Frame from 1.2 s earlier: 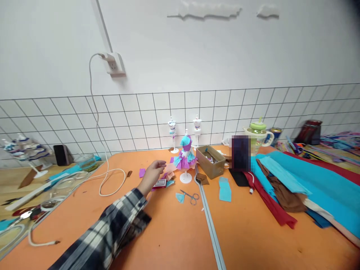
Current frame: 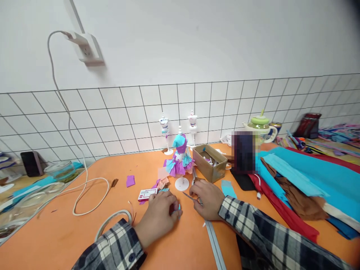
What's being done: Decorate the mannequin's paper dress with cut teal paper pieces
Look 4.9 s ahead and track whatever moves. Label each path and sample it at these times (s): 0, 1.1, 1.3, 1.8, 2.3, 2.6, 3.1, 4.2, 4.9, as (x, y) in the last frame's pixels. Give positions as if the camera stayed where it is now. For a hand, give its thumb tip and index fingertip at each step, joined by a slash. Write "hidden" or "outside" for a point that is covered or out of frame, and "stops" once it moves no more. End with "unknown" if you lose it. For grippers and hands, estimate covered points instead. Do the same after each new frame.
small silver scissors: (192, 198) (188, 206) stops
pleated teal paper piece: (178, 206) (182, 169) (175, 177) (177, 177) (180, 175) (181, 177) (181, 177) hidden hidden
right hand: (196, 202)/(192, 197) (183, 170)/(184, 167) (178, 173)/(179, 169) (182, 174)/(183, 174) (183, 171)/(183, 170) (182, 171)/(183, 171) (182, 172)/(186, 174) (183, 179)/(183, 179) (188, 191)/(179, 180)

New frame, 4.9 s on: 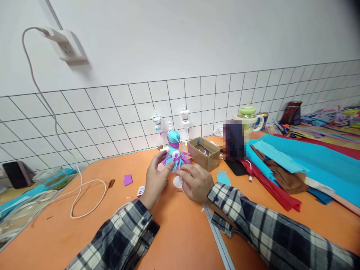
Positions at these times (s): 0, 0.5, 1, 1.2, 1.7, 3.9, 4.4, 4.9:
white tape roll: (123, 213) (123, 213) (123, 213) (123, 213) (123, 213) (122, 209) (116, 202) (112, 208)
small red and white box: (141, 191) (141, 191) (141, 191) (141, 191) (141, 191) (141, 191) (141, 191) (149, 187)
left hand: (173, 161)/(167, 151) (176, 167)/(167, 153) (180, 166)/(169, 151) (179, 166)/(168, 151) (179, 166)/(172, 155) (131, 215)/(127, 217) (127, 202)/(122, 211) (145, 203)/(153, 192)
right hand: (185, 181)/(175, 172) (186, 175)/(186, 167) (185, 171)/(183, 168) (186, 171)/(184, 169) (187, 176)/(180, 172) (194, 202)/(194, 200) (193, 201)/(192, 198) (162, 211)/(163, 197)

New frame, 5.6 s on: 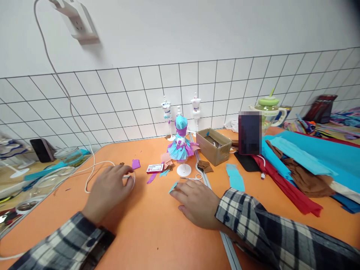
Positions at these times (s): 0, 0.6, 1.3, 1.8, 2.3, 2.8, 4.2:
small silver scissors: (194, 178) (194, 178) (194, 178) (193, 178) (186, 183) stops
white tape roll: (122, 182) (120, 173) (122, 189) (122, 189) (122, 189) (124, 186) (173, 204)
small flat teal paper piece: (174, 188) (178, 194) (184, 188) (182, 188) (183, 189) (181, 192) (181, 192)
left hand: (134, 176)/(133, 174) (132, 179)/(128, 183) (195, 218)/(190, 206) (190, 219)/(190, 200) (192, 222)/(194, 197) (145, 185)/(132, 190) (172, 209)/(170, 216)
right hand: (179, 209)/(173, 195) (185, 195)/(179, 187) (197, 190)/(192, 190) (200, 178)/(197, 178) (195, 181)/(192, 182) (201, 178)/(196, 177) (189, 205)/(187, 204)

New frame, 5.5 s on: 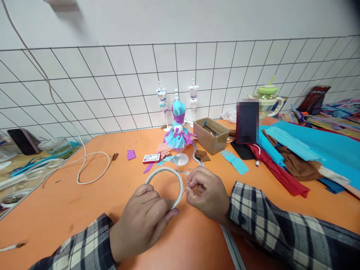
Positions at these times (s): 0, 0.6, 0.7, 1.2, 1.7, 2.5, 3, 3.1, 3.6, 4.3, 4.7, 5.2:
white tape roll: (164, 189) (165, 191) (165, 191) (118, 159) (117, 169) stops
small flat teal paper piece: (180, 178) (180, 178) (180, 178) (152, 147) (138, 149) stops
short white tape strip: (185, 188) (189, 154) (191, 156) (194, 165) (190, 173) (183, 181) (177, 182) (187, 174) hidden hidden (191, 180) (189, 178)
left hand: (172, 207)/(173, 210) (165, 209)/(166, 211) (163, 208)/(164, 208) (119, 171)/(122, 169) (130, 172)/(124, 175) (189, 180)/(189, 183) (187, 178)/(187, 185) (187, 174)/(189, 179) (196, 189)/(199, 190) (198, 193)/(202, 193) (192, 184)/(197, 179) (190, 180)/(195, 179)
right hand: (189, 192)/(191, 192) (201, 160)/(195, 154) (201, 161)/(195, 158) (196, 167)/(195, 165) (192, 179)/(193, 171) (193, 178)/(191, 175) (190, 190)/(185, 194) (194, 178)/(190, 183) (208, 170)/(203, 164) (204, 170)/(208, 166) (197, 171)/(192, 170) (195, 175)/(192, 176)

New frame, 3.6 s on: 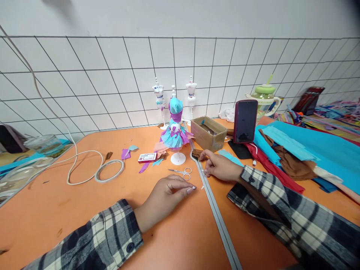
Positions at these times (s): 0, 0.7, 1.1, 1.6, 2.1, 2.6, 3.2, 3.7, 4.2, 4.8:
short white tape strip: hidden hidden (188, 181) (186, 178) (184, 179) (178, 174) (179, 174) (182, 177) (177, 173) (180, 174)
left hand: (193, 190)/(196, 191) (195, 194)/(199, 193) (189, 184)/(194, 179) (187, 181)/(192, 179) (186, 184)/(191, 183) (176, 177)/(181, 173) (163, 169)/(169, 159) (180, 183)/(183, 182) (179, 182)/(183, 185) (179, 184)/(182, 191)
right hand: (205, 169)/(200, 163) (201, 170)/(206, 165) (194, 172)/(189, 170) (192, 175)/(189, 176) (191, 178)/(189, 180) (180, 174)/(183, 174) (188, 177)/(188, 178) (187, 176)/(185, 176) (185, 184)/(181, 181) (184, 186)/(182, 184)

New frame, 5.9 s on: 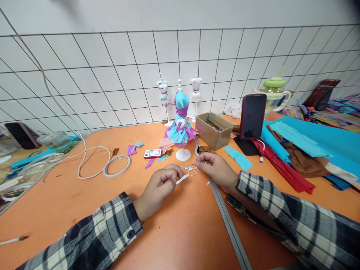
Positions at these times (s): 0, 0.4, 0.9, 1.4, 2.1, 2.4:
left hand: (179, 184)/(170, 190) (177, 185)/(170, 190) (176, 186)/(171, 190) (176, 170)/(181, 172) (192, 185)/(192, 195) (186, 179)/(185, 189)
right hand: (194, 165)/(197, 166) (194, 169)/(186, 168) (190, 178)/(186, 177) (189, 179)/(191, 182) (189, 178)/(190, 180) (189, 177)/(190, 178)

